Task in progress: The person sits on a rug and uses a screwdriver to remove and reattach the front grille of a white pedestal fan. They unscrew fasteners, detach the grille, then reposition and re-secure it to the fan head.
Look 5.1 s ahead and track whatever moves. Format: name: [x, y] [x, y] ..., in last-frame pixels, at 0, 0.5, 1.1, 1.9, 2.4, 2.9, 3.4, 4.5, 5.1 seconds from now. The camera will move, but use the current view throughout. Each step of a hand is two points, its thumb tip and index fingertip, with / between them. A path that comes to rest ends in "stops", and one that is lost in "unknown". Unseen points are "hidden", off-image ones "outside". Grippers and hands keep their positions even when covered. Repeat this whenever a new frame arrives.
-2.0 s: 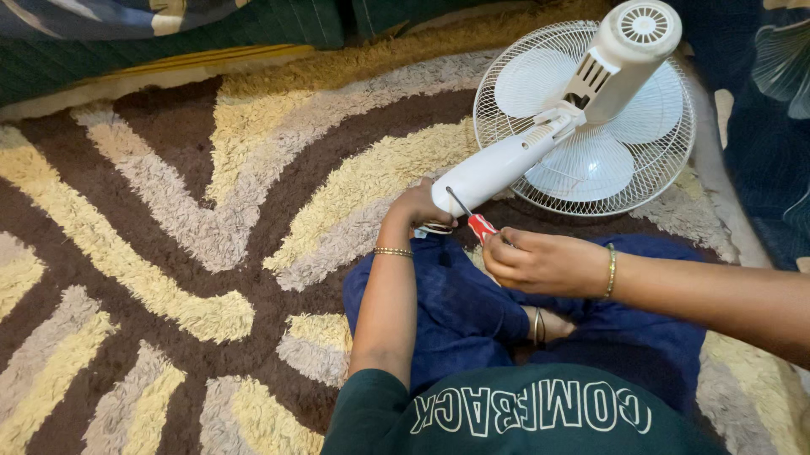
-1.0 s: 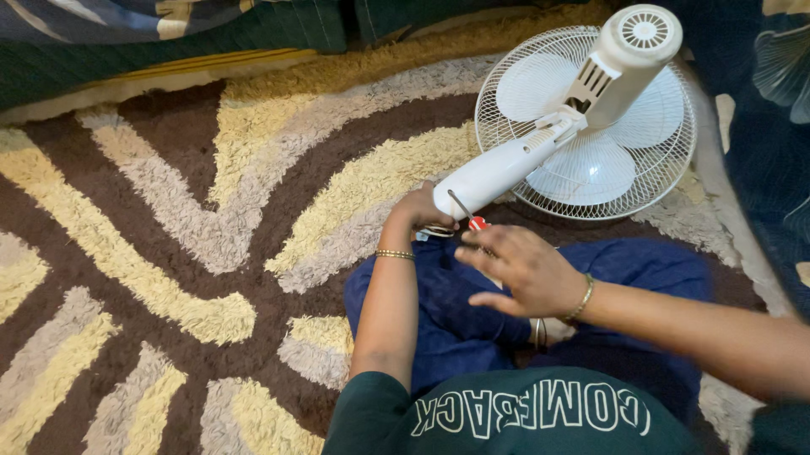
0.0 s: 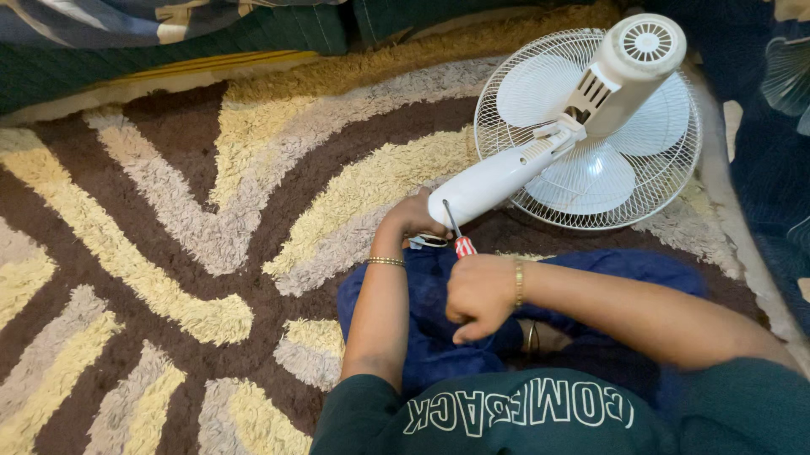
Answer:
screwdriver with stars-and-stripes handle: [463, 246] [529, 255] [639, 165] [653, 148] [652, 148] [651, 147] [650, 147] [556, 219] hidden
left hand: [446, 239]/[430, 199] [447, 237]/[432, 199] [447, 235]/[439, 195] [520, 138]/[506, 148] [548, 118]/[508, 142] [546, 122]/[512, 143] [547, 120]/[516, 146] [447, 240]/[429, 195] [376, 234]/[355, 248]
right hand: [463, 344]/[480, 315] [516, 321]/[556, 316] outside/[759, 189] outside/[774, 184] outside/[773, 175] outside/[773, 172] outside/[771, 173] [628, 189]/[610, 216] [496, 276]/[521, 273]

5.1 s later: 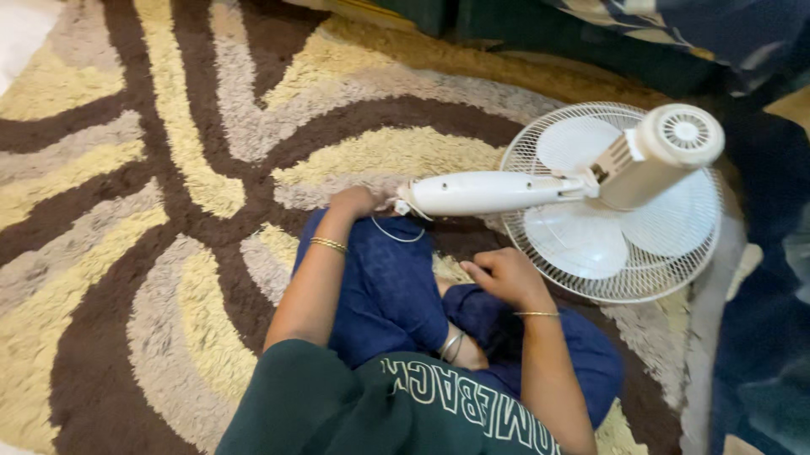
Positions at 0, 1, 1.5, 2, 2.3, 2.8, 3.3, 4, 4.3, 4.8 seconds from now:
white pedestal fan: [601, 192] [581, 183] [586, 190] [588, 181] [603, 196] [631, 250] [629, 250] [627, 266] [623, 275] [578, 224]
screwdriver with stars-and-stripes handle: hidden [466, 267] [484, 260] stops
left hand: [391, 195]/[368, 200] [394, 164]/[394, 169] [426, 176]/[420, 186] [419, 170]/[421, 192] [415, 167]/[423, 190] [429, 171]/[427, 191] [437, 196]/[416, 185] [430, 189]/[406, 188] [429, 191]/[403, 183] [366, 148]/[363, 158]
right hand: [467, 267]/[489, 276] [442, 247]/[447, 246] [567, 149]/[575, 152] [618, 126]/[674, 102] [633, 171]/[699, 154] [598, 324]/[673, 343] outside outside outside [698, 72]/[695, 108]

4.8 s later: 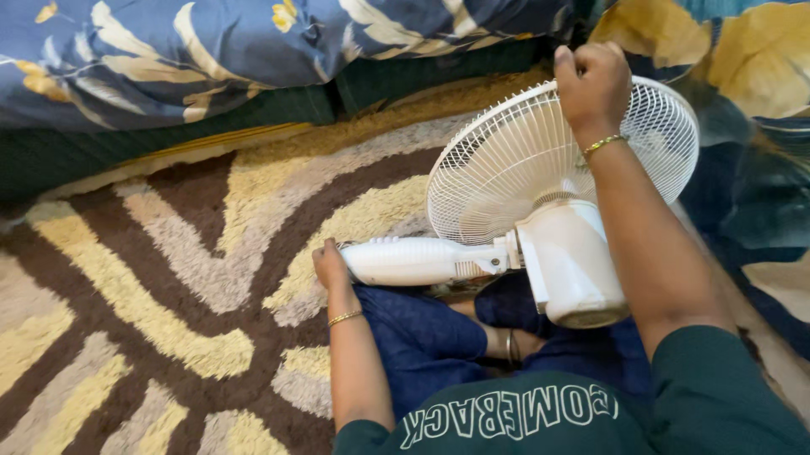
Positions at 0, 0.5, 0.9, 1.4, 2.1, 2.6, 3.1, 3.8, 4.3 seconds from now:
white pedestal fan: [544, 205] [524, 194] [518, 209] [540, 213] [548, 216] [533, 214] [541, 218] [425, 208] [451, 198]
left hand: [329, 238]/[329, 248] [314, 247]/[323, 252] [342, 238]/[329, 247] [438, 168]/[426, 145] [495, 140]/[497, 133] [419, 163]/[421, 162] [412, 190]/[434, 189] [346, 137]/[350, 149] [457, 132]/[438, 140]
right hand: [563, 57]/[576, 81] [507, 49]/[516, 64] [466, 87]/[484, 92] [483, 134]/[486, 122] [577, 131]/[596, 116] [573, 110]/[598, 101] [715, 159]/[678, 160] [485, 159]/[467, 166] [478, 244]/[479, 235]

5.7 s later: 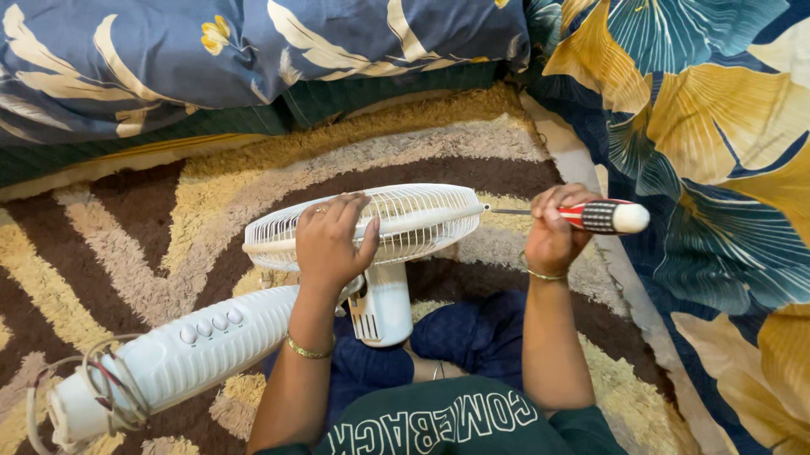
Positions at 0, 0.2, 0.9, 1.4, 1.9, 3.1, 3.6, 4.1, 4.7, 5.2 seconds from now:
screwdriver with stars-and-stripes handle: [570, 215] [550, 212] [571, 231] [560, 227] [518, 226] [502, 248] [503, 250] [500, 245] [482, 246] [493, 252]
left hand: [375, 222]/[364, 199] [398, 225]/[385, 197] [452, 244]/[424, 206] [450, 241]/[422, 202] [453, 241]/[423, 204] [458, 247]/[427, 215] [458, 247]/[424, 215] [459, 247]/[429, 220] [458, 246]/[427, 214] [460, 247]/[428, 205]
right hand: [548, 211]/[570, 203] [529, 207]/[550, 200] [551, 225]/[576, 220] [538, 224]/[561, 218] [497, 233]/[517, 215] [511, 266]/[519, 247] [501, 257]/[549, 226] [500, 236]/[541, 256] [490, 265]/[505, 244] [513, 287]/[501, 252]

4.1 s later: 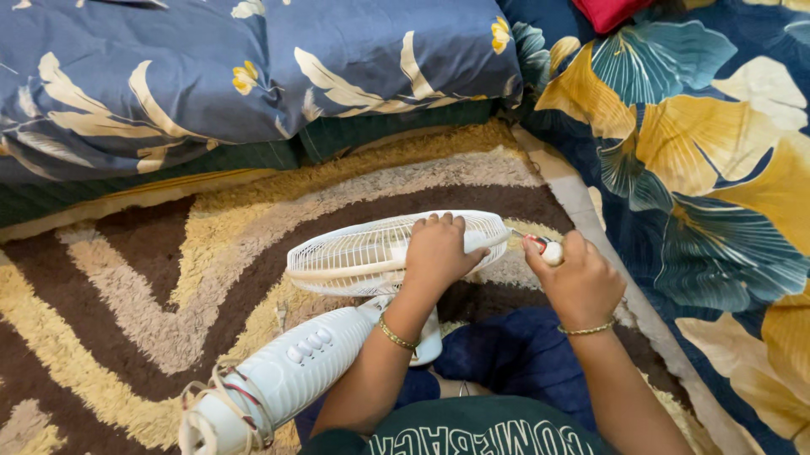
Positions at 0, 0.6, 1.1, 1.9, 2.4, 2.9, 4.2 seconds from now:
white pedestal fan: [392, 279] [388, 277] [397, 278] [400, 279] [393, 278] [394, 277] [413, 279]
screwdriver with stars-and-stripes handle: [535, 243] [522, 243] [534, 246] [540, 249] [538, 238] [534, 240] [586, 233]
right hand: [527, 239]/[566, 255] [521, 266]/[533, 245] [545, 284]/[534, 251] [552, 277]/[558, 249] [538, 257]/[580, 238] [534, 258]/[562, 239] [579, 247]/[582, 238]

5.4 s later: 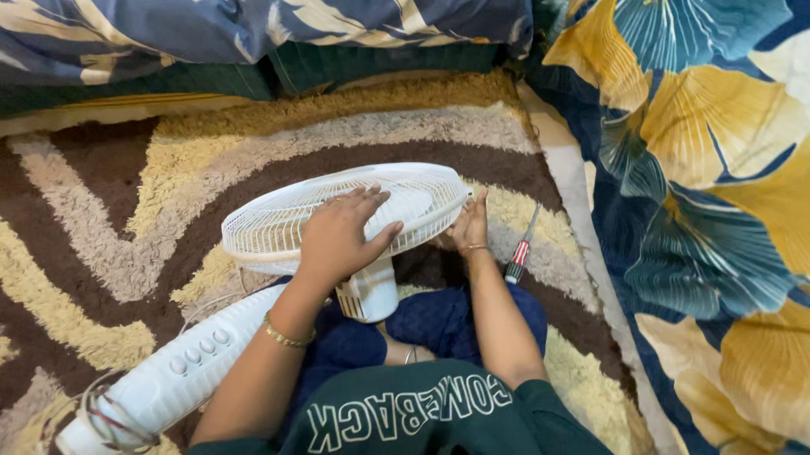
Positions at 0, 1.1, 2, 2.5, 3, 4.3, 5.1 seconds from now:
white pedestal fan: [342, 249] [339, 243] [377, 184] [384, 175] [368, 188] [384, 182] [404, 170]
left hand: [397, 225]/[382, 192] [216, 203]/[235, 214] [288, 149]/[260, 145] [301, 201]/[259, 174] [234, 315]/[201, 279] [291, 274]/[239, 230] [311, 242]/[264, 199]
right hand: [486, 194]/[456, 193] [456, 173]/[421, 178] [498, 181]/[481, 163] [503, 179]/[489, 167] [434, 206]/[450, 171] [426, 169]/[449, 135] [426, 187]/[480, 152]

